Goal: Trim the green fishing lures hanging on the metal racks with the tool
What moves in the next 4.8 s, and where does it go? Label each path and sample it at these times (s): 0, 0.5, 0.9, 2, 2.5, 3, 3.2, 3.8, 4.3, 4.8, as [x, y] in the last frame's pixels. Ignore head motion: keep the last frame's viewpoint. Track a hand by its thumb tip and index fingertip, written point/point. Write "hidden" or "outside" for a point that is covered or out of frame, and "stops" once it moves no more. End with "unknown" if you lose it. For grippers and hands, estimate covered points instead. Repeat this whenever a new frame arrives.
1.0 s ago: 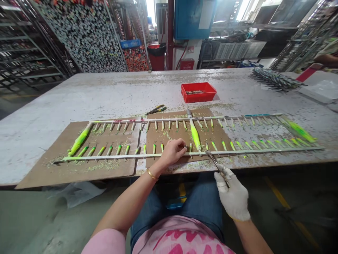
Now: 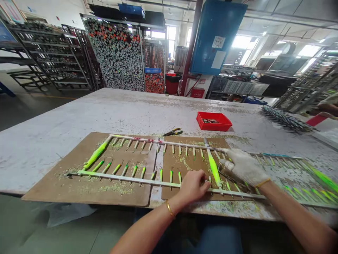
pliers with yellow and black handles: [173, 133] [172, 133] [181, 137] [236, 158] [216, 169] [248, 196] [236, 206] [235, 204] [233, 196] [231, 193]
left hand: [209, 184]/[205, 182] [208, 186]/[205, 184] [207, 183]/[204, 183] [205, 178]/[205, 179] [209, 185]/[207, 186] [209, 183]/[209, 183] [209, 184]/[210, 184] [213, 188]/[213, 189] [213, 186]/[213, 187] [210, 182]/[210, 183]
right hand: [220, 159]/[219, 152] [174, 134]/[175, 131] unknown

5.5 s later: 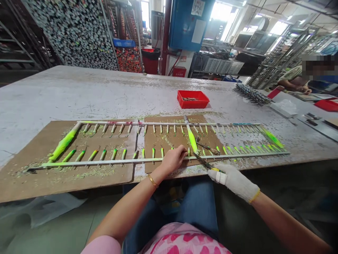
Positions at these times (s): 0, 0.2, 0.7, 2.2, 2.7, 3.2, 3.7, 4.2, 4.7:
pliers with yellow and black handles: [206, 164] [206, 164] [204, 163] [207, 163] [209, 164] [217, 161] [213, 155] [211, 138] [206, 137]
left hand: [186, 153]/[186, 153] [186, 154]/[186, 154] [186, 155]/[187, 156] [186, 155]/[187, 154] [186, 154]/[188, 154] [187, 153]/[187, 153] [184, 151]/[186, 148] [167, 143]/[169, 142] [184, 123]/[183, 124]
right hand: [207, 171]/[215, 177] [206, 171]/[212, 179] [205, 172]/[212, 178] [207, 166]/[214, 174] [209, 168]/[216, 174] [219, 170]/[222, 175] [216, 162]/[216, 172] [211, 141]/[215, 143] [207, 138]/[210, 141]

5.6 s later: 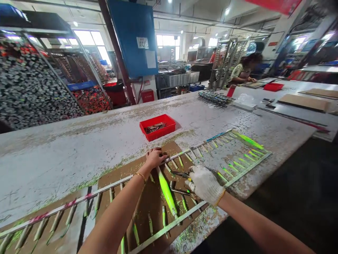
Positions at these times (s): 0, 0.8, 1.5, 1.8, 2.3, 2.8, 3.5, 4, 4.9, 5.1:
pliers with yellow and black handles: [185, 176] [184, 175] [184, 180] [184, 178] [184, 178] [184, 178] [183, 177] [183, 177] [206, 167] [209, 168]
left hand: [167, 156]/[164, 158] [165, 158]/[163, 161] [166, 160]/[164, 163] [168, 159]/[165, 161] [167, 162]/[164, 155] [167, 160]/[162, 154] [163, 161]/[160, 149] [164, 161]/[160, 148] [168, 152]/[165, 150] [177, 150]/[174, 148]
right hand: [187, 181]/[192, 180] [187, 179]/[190, 178] [187, 183]/[190, 181] [186, 181]/[191, 181] [187, 180]/[190, 181] [187, 180]/[189, 180] [187, 181]/[190, 180] [187, 181]/[190, 180] [210, 172]/[214, 173] [213, 172]/[218, 173]

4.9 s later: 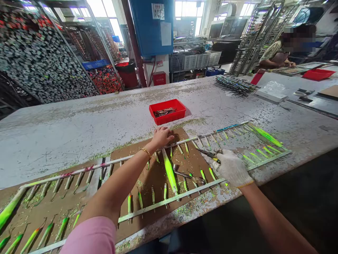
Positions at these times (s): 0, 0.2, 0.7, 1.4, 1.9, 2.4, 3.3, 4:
pliers with yellow and black handles: [211, 155] [213, 156] [212, 156] [211, 157] [211, 157] [212, 156] [204, 159] [204, 160]
left hand: [174, 137]/[171, 134] [183, 136]/[180, 134] [192, 135]/[187, 133] [193, 136]/[188, 132] [194, 139]/[189, 133] [178, 137]/[175, 135] [188, 138]/[182, 134] [183, 143]/[180, 134]
right hand: [214, 160]/[218, 161] [217, 161]/[222, 162] [216, 161]/[218, 160] [215, 161]/[217, 162] [216, 161]/[218, 162] [216, 161]/[220, 163] [208, 162]/[211, 163] [208, 162]/[211, 164]

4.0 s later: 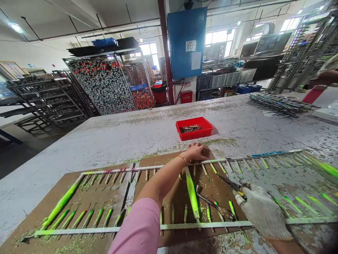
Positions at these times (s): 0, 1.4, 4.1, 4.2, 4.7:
pliers with yellow and black handles: [234, 186] [224, 186] [233, 237] [226, 239] [224, 250]
left hand: [209, 161]/[206, 151] [200, 161]/[197, 151] [190, 213]/[189, 215] [193, 217]/[192, 215] [193, 222]/[196, 221]
right hand: [240, 191]/[245, 195] [228, 189]/[232, 192] outside outside outside

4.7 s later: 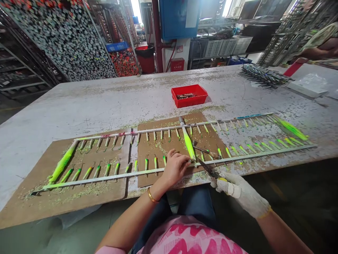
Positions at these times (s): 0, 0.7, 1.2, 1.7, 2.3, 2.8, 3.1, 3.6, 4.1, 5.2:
pliers with yellow and black handles: [212, 173] [211, 174] [206, 177] [197, 177] [202, 177] [206, 171] [203, 172] [200, 176] [203, 175] [206, 172]
left hand: [189, 163]/[191, 163] [176, 160]/[171, 161] [179, 161]/[179, 160] [179, 163]/[179, 163] [182, 165]/[180, 166] [182, 164]/[181, 165] [180, 163]/[179, 164] [180, 163]/[179, 164] [179, 160]/[178, 161] [188, 161]/[187, 160]
right hand: [215, 183]/[213, 183] [216, 184]/[218, 188] [213, 185]/[215, 196] [201, 184]/[205, 194] [202, 183]/[208, 189] [206, 178]/[214, 184] [204, 179]/[209, 185] [202, 183]/[206, 188] [207, 179]/[212, 186] [210, 178]/[210, 188]

